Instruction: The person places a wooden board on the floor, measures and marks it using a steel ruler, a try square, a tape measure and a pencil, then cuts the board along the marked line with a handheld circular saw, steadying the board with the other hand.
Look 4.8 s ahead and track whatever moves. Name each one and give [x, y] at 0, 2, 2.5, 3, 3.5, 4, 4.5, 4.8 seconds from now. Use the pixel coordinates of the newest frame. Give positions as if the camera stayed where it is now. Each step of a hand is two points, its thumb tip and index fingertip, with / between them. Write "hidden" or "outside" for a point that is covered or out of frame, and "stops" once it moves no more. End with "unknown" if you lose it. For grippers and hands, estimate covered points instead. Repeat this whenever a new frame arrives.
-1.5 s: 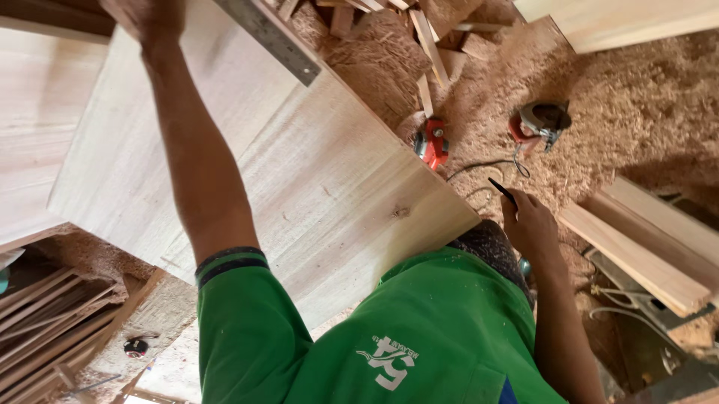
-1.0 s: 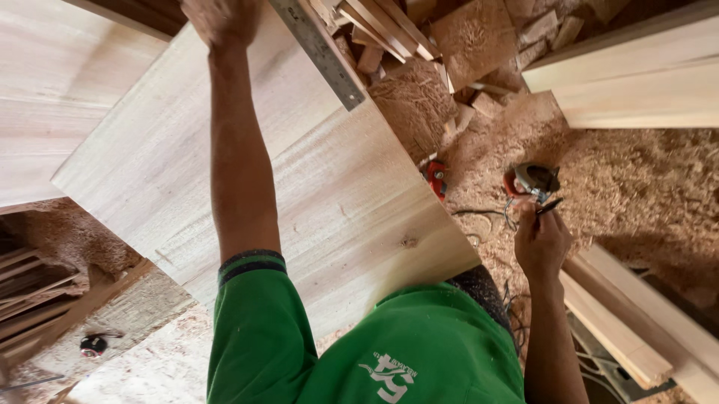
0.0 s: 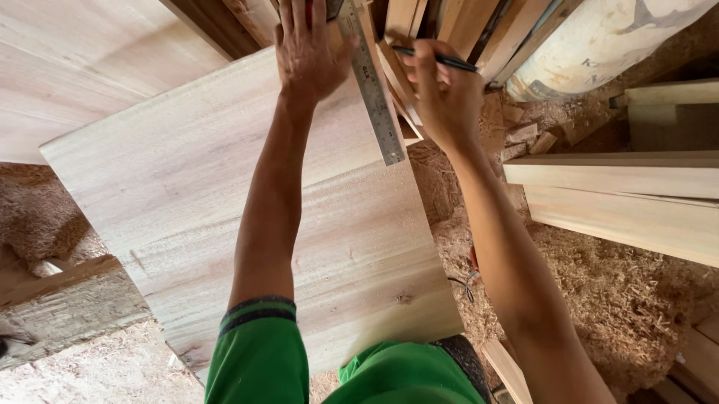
steel try square with orange handle: [362, 58] [357, 65] [360, 69] [328, 82] [197, 253] [201, 257] stops
black pencil: [436, 58] hidden [436, 165] [535, 287] [543, 211] outside outside outside
long wooden straightedge: [537, 39] [537, 39] [537, 39] [537, 39] [537, 39] [537, 39] outside outside
left hand: [367, 23]/outside [375, 92]/outside [372, 86]/outside [290, 62]/[276, 13] [263, 242]/[249, 231] [408, 174]/[350, 157] [402, 182]/[347, 160] [396, 180]/[350, 155]

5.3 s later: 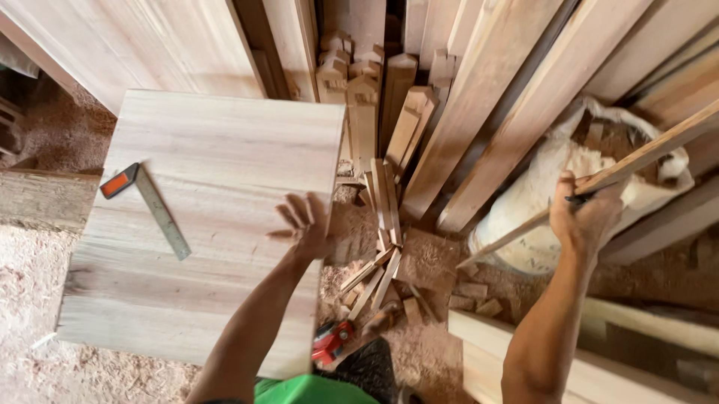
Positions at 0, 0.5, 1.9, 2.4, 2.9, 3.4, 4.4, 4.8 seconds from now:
black pencil: [579, 199] [391, 395] outside [293, 398] [290, 402] outside outside outside
long wooden straightedge: [607, 177] [442, 312] [298, 345] [300, 340] [297, 340] [296, 343] [296, 347] [296, 351]
left hand: [340, 222]/[307, 191] [319, 248]/[322, 232] [334, 220]/[315, 176] [335, 183]/[314, 143] [339, 194]/[312, 143] [339, 195]/[311, 144] [327, 176]/[313, 144] [328, 178]/[316, 146]
right hand: [566, 182]/[597, 178] [378, 370]/[402, 378] outside [291, 389]/[304, 385] [290, 395]/[304, 386] [291, 391]/[301, 387] stops

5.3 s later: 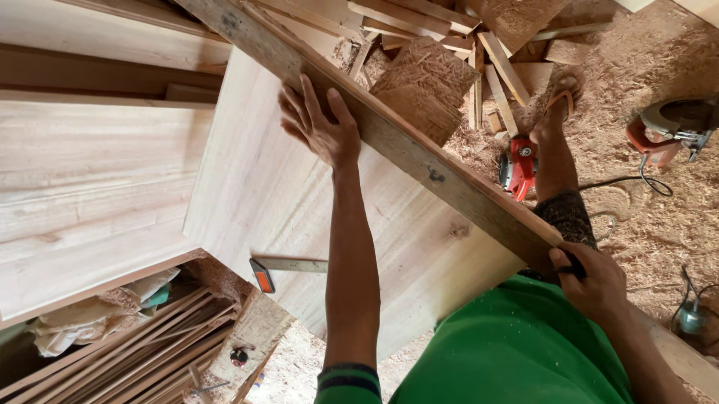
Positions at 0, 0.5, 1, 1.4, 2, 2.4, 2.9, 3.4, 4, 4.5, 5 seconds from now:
black pencil: [571, 265] [583, 273] [583, 276] [585, 272] [385, 9] outside [343, 51] [449, 152] [571, 250] [624, 289] [617, 247]
long wooden straightedge: [494, 215] [492, 214] [497, 219] [496, 217] [476, 199] [469, 192] [481, 201] [509, 223] [501, 223] [544, 255] [544, 228]
left hand: [333, 92]/[304, 76] [333, 95]/[305, 80] [334, 97]/[305, 81] [337, 95]/[310, 78] [377, 117]/[305, 69] [378, 115]/[305, 69] [385, 116]/[308, 69] [383, 116]/[308, 67] [377, 122]/[308, 73] [366, 120]/[298, 73] [355, 131]/[320, 110]
right hand: [554, 254]/[559, 248] [563, 260]/[568, 251] [564, 261]/[570, 255] [566, 260]/[573, 254] [362, 11]/[358, 12] outside [333, 63]/[344, 69] [436, 155]/[436, 151] [552, 246]/[552, 238] [606, 278]/[607, 273] [599, 234]/[596, 245]

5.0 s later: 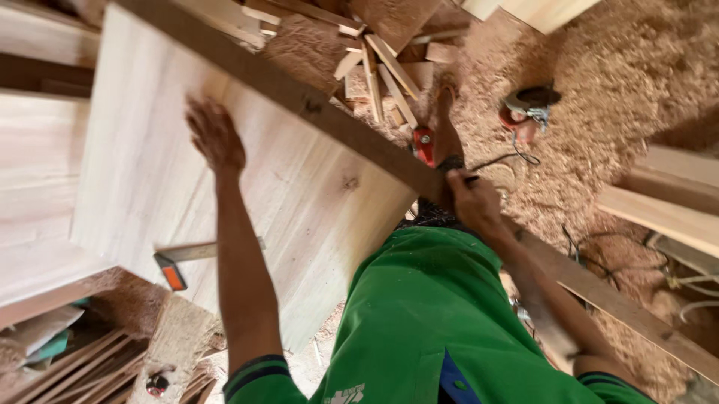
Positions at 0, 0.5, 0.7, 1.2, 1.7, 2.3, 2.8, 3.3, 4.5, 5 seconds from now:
black pencil: [470, 180] outside outside outside hidden hidden [470, 99] [445, 143] hidden [420, 321]
long wooden straightedge: [421, 180] outside outside outside outside outside stops
left hand: [233, 99]/[199, 84] [268, 115]/[213, 109] [272, 102]/[221, 108] [274, 88]/[232, 108] [274, 92]/[238, 114] [276, 93]/[241, 116] [302, 132]/[255, 113] [278, 307]/[266, 299] [332, 327]/[331, 323] [199, 390]/[200, 386]
right hand: [454, 170]/[458, 184] outside outside outside outside [386, 18]/[399, 15] [438, 123]/[443, 118] [414, 157]/[411, 142] [454, 330]/[452, 327] [399, 320]/[402, 313]

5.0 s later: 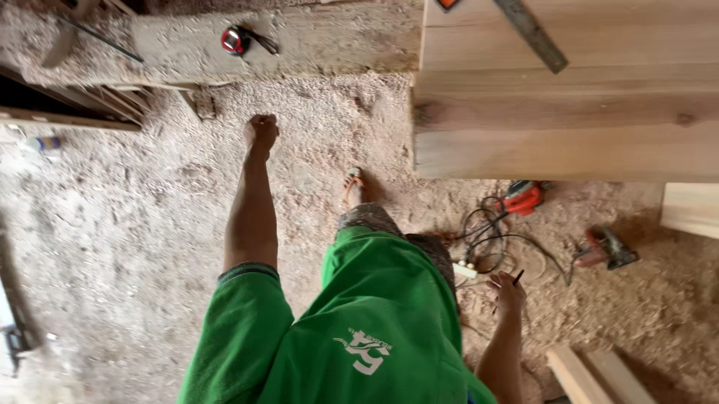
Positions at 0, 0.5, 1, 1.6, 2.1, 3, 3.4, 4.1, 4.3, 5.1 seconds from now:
steel try square with orange handle: [517, 16] [517, 16] [517, 16] [517, 16] [517, 16] [517, 16] [517, 16] [587, 19] [629, 22] [629, 22]
black pencil: [517, 278] [492, 262] [468, 199] [472, 188] [453, 192] [463, 168] [469, 184] [454, 212] [489, 224] [533, 142]
black and red tape measure: [235, 40] [243, 40] [351, 134] [369, 52] outside outside outside [495, 36] [531, 79] [429, 167]
left hand: [278, 112]/[276, 111] [262, 46]/[248, 14] [351, 110]/[361, 118] [381, 30]/[381, 43] outside outside outside [526, 55]/[517, 35] [541, 95]/[535, 81] [448, 167]/[436, 175]
right hand: [500, 260]/[497, 260] [478, 252]/[477, 254] [459, 185]/[456, 196] [464, 174]/[455, 186] [460, 169]/[458, 191] [464, 151]/[441, 168] [465, 169]/[446, 185] [450, 202]/[446, 217] [485, 212]/[477, 223] [523, 148]/[525, 149]

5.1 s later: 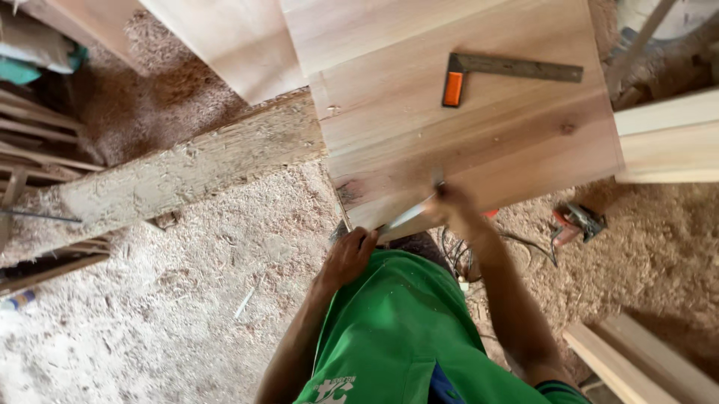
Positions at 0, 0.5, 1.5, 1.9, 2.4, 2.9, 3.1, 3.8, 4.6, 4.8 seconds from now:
black pencil: [440, 189] [415, 120] [343, 84] [344, 88] [347, 177] [363, 218] [365, 220] [369, 221] [372, 163] [412, 151]
black and red tape measure: [357, 240] [358, 271] [408, 290] [404, 290] [405, 286] [411, 282] [410, 283] stops
left hand: [373, 235]/[368, 242] [362, 262]/[364, 271] [408, 279]/[414, 288] [400, 281]/[406, 287] [402, 277]/[404, 280] stops
right hand: [434, 197]/[437, 196] [407, 124]/[406, 131] [322, 95]/[342, 105] [316, 101]/[330, 98] [350, 197]/[356, 191] [376, 238]/[379, 233] [378, 239]/[381, 235] [381, 240]/[382, 237] [360, 186]/[363, 190] [386, 161]/[379, 161]

